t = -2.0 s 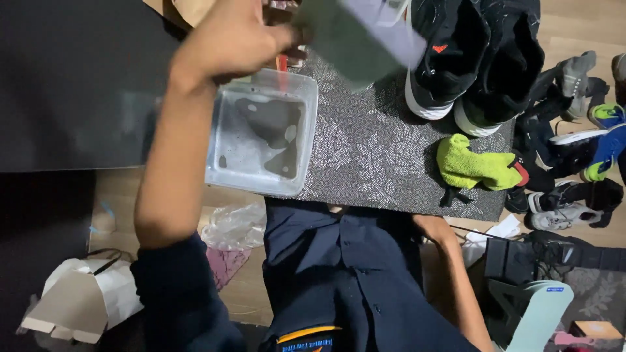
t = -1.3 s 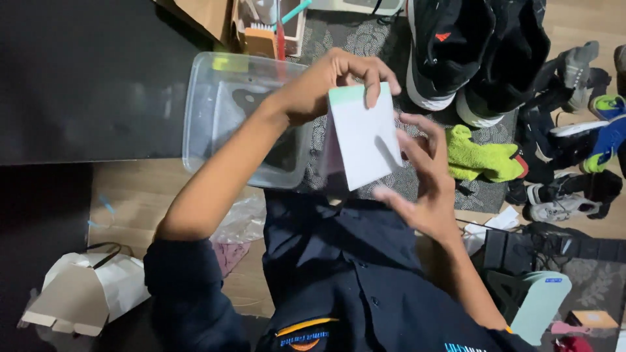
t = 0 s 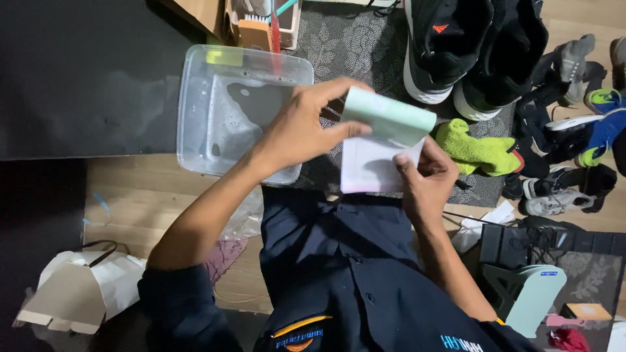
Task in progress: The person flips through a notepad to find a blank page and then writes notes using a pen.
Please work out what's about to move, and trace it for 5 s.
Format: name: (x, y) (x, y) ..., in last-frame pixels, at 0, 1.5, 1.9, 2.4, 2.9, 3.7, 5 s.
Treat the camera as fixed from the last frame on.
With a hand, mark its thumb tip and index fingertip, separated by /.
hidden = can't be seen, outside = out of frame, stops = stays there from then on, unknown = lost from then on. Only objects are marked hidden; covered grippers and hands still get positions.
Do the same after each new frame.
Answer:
small notepad with green cover and pink and white pages: (383, 142) (381, 155) (375, 153) (394, 134) (381, 150) (373, 152) (385, 138)
left hand: (367, 133)/(371, 92) (353, 159)/(352, 159) (357, 159)/(360, 146) (357, 171)/(360, 145) (351, 163)/(368, 142) (352, 155)/(363, 128) (364, 175)/(363, 164)
right hand: (400, 152)/(399, 133) (421, 135)/(417, 143) (397, 171)/(387, 142) (434, 116)/(434, 115) (393, 140)/(421, 90) (416, 144)/(422, 139) (420, 98)/(444, 58)

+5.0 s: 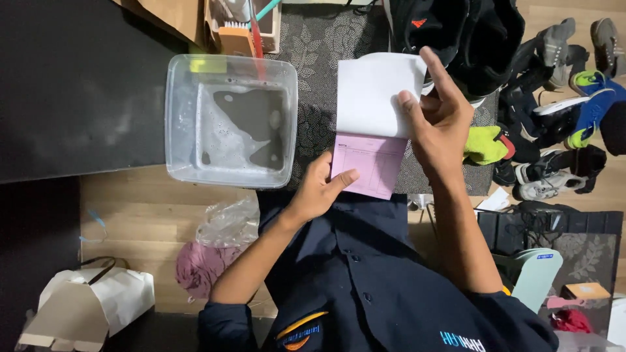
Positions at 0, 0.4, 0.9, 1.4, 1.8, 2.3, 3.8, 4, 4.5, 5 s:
small notepad with green cover and pink and white pages: (373, 135) (364, 136) (363, 129) (369, 127) (370, 127) (356, 147) (361, 158) (357, 155) (363, 152) (363, 150)
left hand: (355, 173)/(353, 162) (352, 172)/(349, 152) (341, 157)/(320, 110) (350, 164)/(337, 123) (354, 169)/(348, 144) (311, 132)/(365, 133) (331, 148)/(351, 144) (328, 139)/(349, 136) (324, 160)/(347, 151) (356, 166)/(369, 156)
right hand: (403, 93)/(424, 53) (388, 110)/(413, 57) (387, 111)/(395, 75) (413, 89)/(425, 49) (403, 92)/(429, 78) (383, 143)/(383, 140) (398, 159)/(374, 133) (394, 155)/(370, 135) (379, 128)/(374, 120) (389, 112)/(392, 79)

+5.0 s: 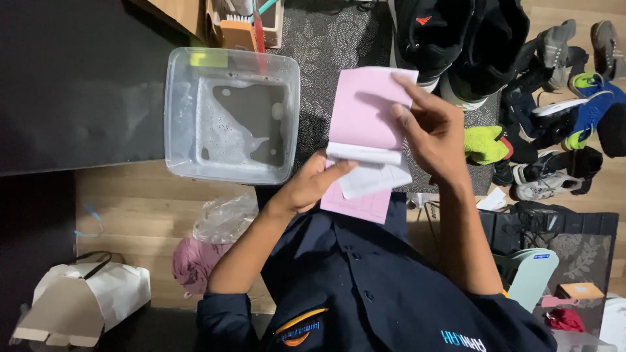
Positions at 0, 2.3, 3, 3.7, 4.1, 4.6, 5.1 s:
small notepad with green cover and pink and white pages: (367, 147) (347, 128) stops
teal pen: (265, 7) (337, 55) (411, 139) (398, 151) (391, 143) (403, 144) (403, 148)
left hand: (360, 163)/(373, 153) (380, 17)/(371, 19) (409, 155)/(427, 117) (353, 156)/(338, 126) (348, 179)/(341, 159) (340, 147)/(327, 120) (337, 128)/(332, 113)
right hand: (394, 108)/(398, 75) (377, 101)/(371, 66) (363, 140)/(366, 136) (367, 128)/(375, 134) (373, 125)/(372, 109) (374, 125)/(375, 111) (394, 134)/(403, 111)

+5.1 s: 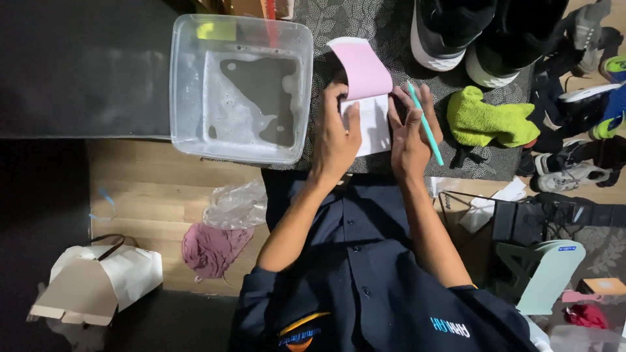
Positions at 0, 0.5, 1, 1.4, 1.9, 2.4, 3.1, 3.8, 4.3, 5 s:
teal pen: (425, 124) (414, 120) (412, 130) (389, 130) (390, 134) (385, 135) (384, 135) (382, 136) (403, 128) (406, 88)
left hand: (351, 104)/(346, 87) (343, 105)/(345, 72) (347, 134)/(342, 104) (341, 139)/(342, 105) (343, 142)/(342, 105) (345, 144)/(343, 105) (344, 143)/(343, 105) (343, 143)/(343, 106) (349, 142)/(345, 105) (344, 132)/(349, 99)
right hand: (414, 111)/(425, 85) (386, 106)/(388, 93) (377, 115)/(384, 117) (353, 123)/(359, 124) (352, 127)/(361, 130) (349, 124)/(359, 130) (348, 127)/(356, 131) (347, 129)/(356, 131) (364, 115)/(371, 120) (367, 89)/(373, 79)

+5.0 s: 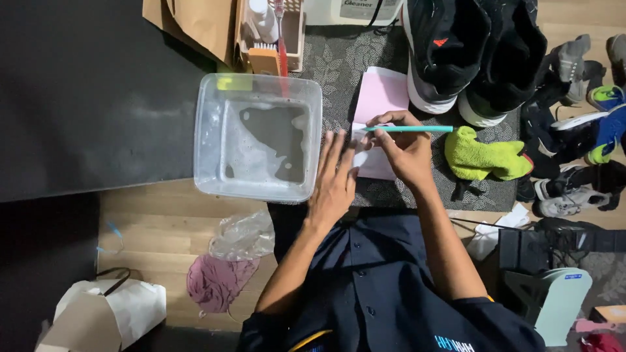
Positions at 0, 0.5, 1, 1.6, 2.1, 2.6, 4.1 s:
teal pen: (408, 129) (407, 140) (393, 151) (391, 157) stops
left hand: (353, 168)/(357, 140) (365, 177)/(359, 162) (366, 172)/(356, 162) (362, 174)/(356, 158) (362, 174)/(355, 163) stops
right hand: (373, 130)/(377, 121) (368, 138)/(378, 135) (361, 143)/(366, 143) (361, 147)/(368, 150) stops

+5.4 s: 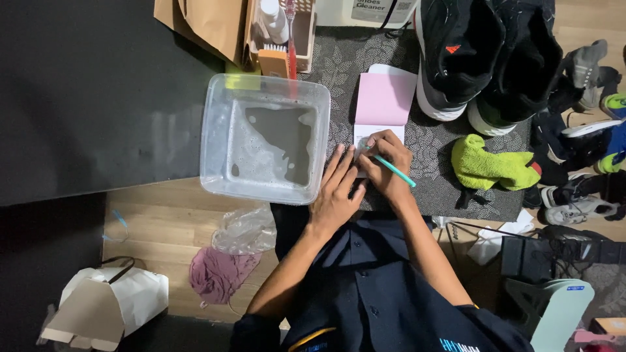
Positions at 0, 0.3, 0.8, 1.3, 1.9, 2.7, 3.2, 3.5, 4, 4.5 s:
teal pen: (389, 166) (389, 166) (390, 165) (391, 166) (404, 149) (425, 137) (420, 145) (404, 151) (418, 156) (417, 154)
left hand: (364, 179)/(357, 169) (364, 179)/(358, 168) (364, 180)/(359, 168) (362, 180)/(357, 170) (368, 178)/(362, 162) (368, 171)/(363, 154) (366, 159)/(361, 128) (369, 162)/(363, 132) (371, 156)/(367, 140) (369, 156)/(363, 138)
right hand: (362, 153)/(367, 156) (361, 153)/(366, 156) (363, 153)/(368, 156) (361, 151)/(369, 156) (382, 134)/(385, 130) (391, 131)/(395, 130) (384, 137)/(397, 138) (372, 141)/(381, 145) (427, 135)/(397, 162) (430, 130)/(395, 156)

